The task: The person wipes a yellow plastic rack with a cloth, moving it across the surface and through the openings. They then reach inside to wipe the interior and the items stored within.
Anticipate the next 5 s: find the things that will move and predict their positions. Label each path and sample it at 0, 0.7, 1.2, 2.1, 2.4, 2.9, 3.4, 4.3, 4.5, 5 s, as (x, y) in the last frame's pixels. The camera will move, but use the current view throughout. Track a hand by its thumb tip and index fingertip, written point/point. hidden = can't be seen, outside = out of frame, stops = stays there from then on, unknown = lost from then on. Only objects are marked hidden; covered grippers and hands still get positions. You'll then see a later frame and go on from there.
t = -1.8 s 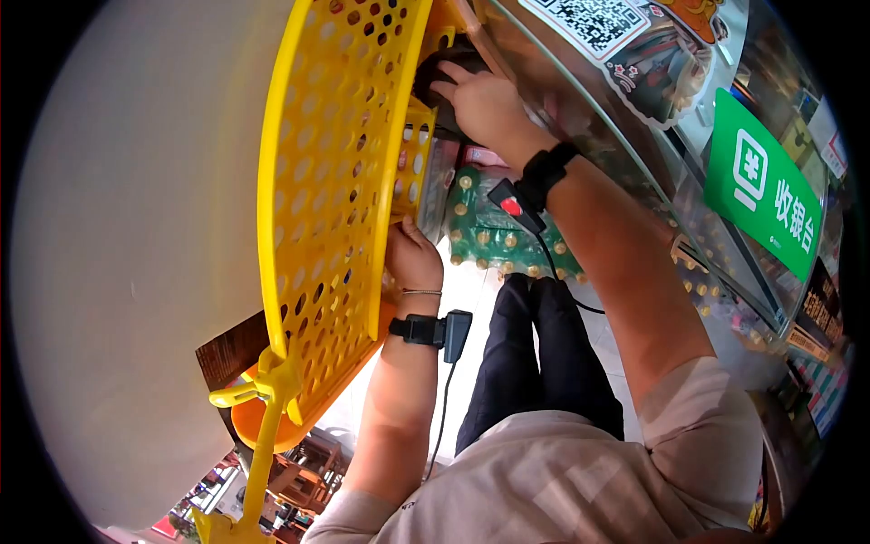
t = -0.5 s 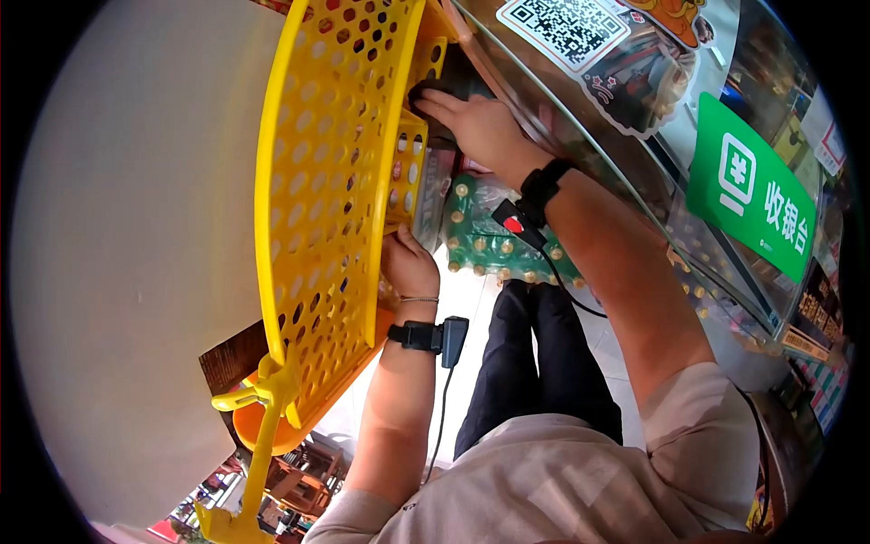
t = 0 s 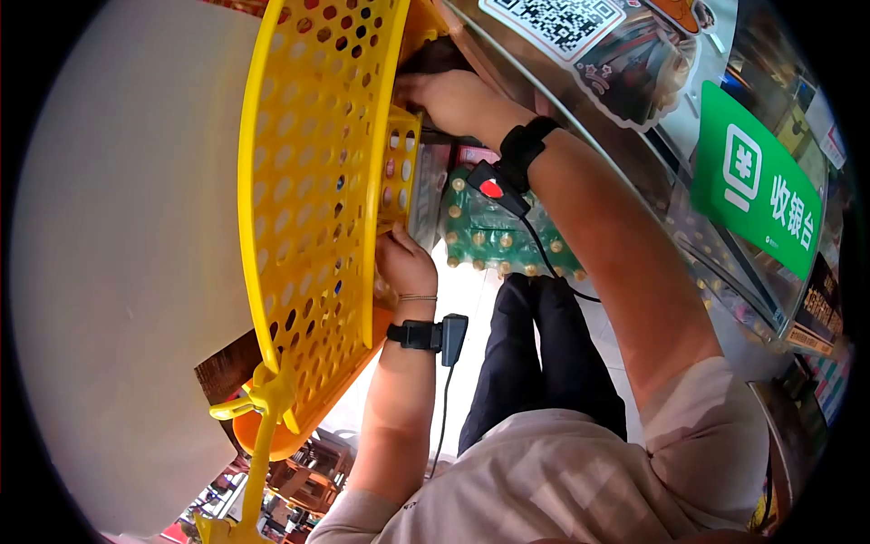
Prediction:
dark brown cloth: (435, 60) (435, 51) (434, 45) (407, 129) (412, 150) (410, 138) (412, 127) (414, 118) (422, 147) (413, 110)
left hand: (398, 223)/(381, 226) (398, 225)/(382, 226) (399, 225)/(388, 227) (432, 253)/(398, 230) (433, 250)/(398, 227) (433, 254)/(398, 226) (432, 254)/(399, 225) (433, 251)/(400, 219) stops
right hand: (425, 104)/(399, 93) (424, 86)/(405, 64) (428, 73)/(410, 53) (406, 171)/(390, 144) (403, 200)/(385, 188) (403, 186)/(387, 171) (407, 175)/(386, 159) (411, 164)/(396, 149) (406, 201)/(396, 190) (409, 142)/(392, 128)

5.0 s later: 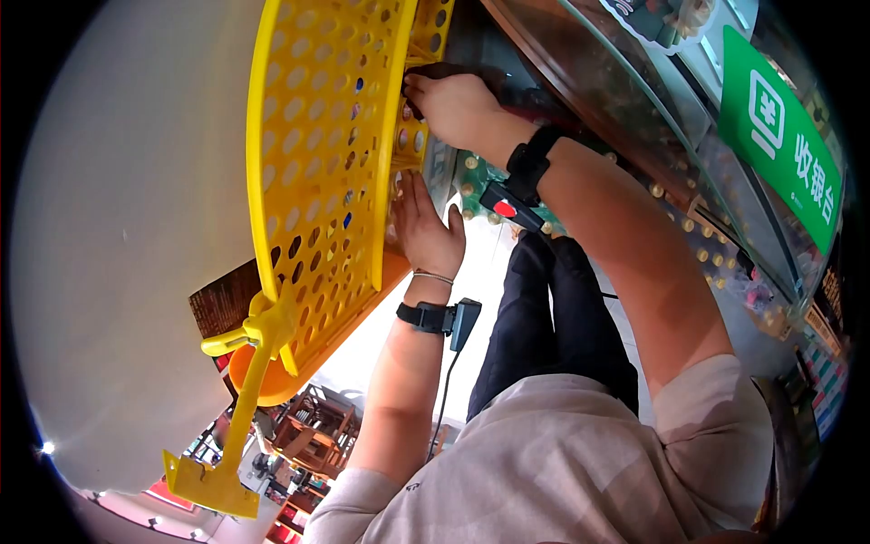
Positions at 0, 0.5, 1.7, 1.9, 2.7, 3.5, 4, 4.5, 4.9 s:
dark brown cloth: (435, 73) (426, 99) (436, 82) (432, 86) (497, 136) (424, 133) (410, 152) (415, 146) (428, 137)
right hand: (431, 103)/(414, 90) (427, 133)/(412, 131) (421, 122)/(413, 91) (430, 123)/(428, 98) (493, 117)/(489, 100) (430, 158)/(412, 150) (424, 153)/(402, 141) (439, 164)/(408, 160) (447, 162)/(417, 153)

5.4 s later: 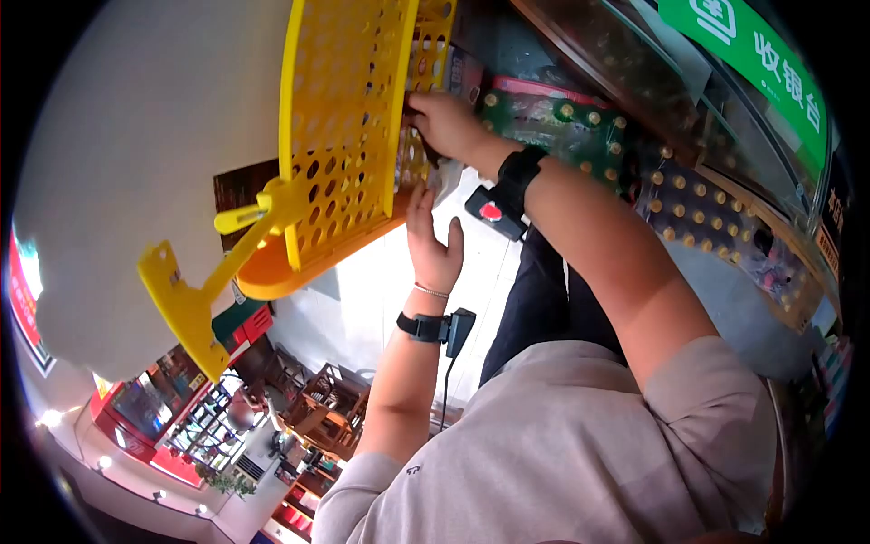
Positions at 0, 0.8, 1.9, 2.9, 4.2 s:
dark brown cloth: (411, 106) (430, 154) (362, 195) (349, 190) (372, 287)
left hand: (451, 222)/(432, 192) (289, 292)/(238, 299) (314, 288)/(255, 275) (342, 307)/(252, 296) (342, 318)/(252, 295)
right hand: (414, 120)/(402, 106) (420, 149)/(430, 120) (380, 216)/(361, 183) (380, 209)/(339, 186) (348, 282)/(314, 253)

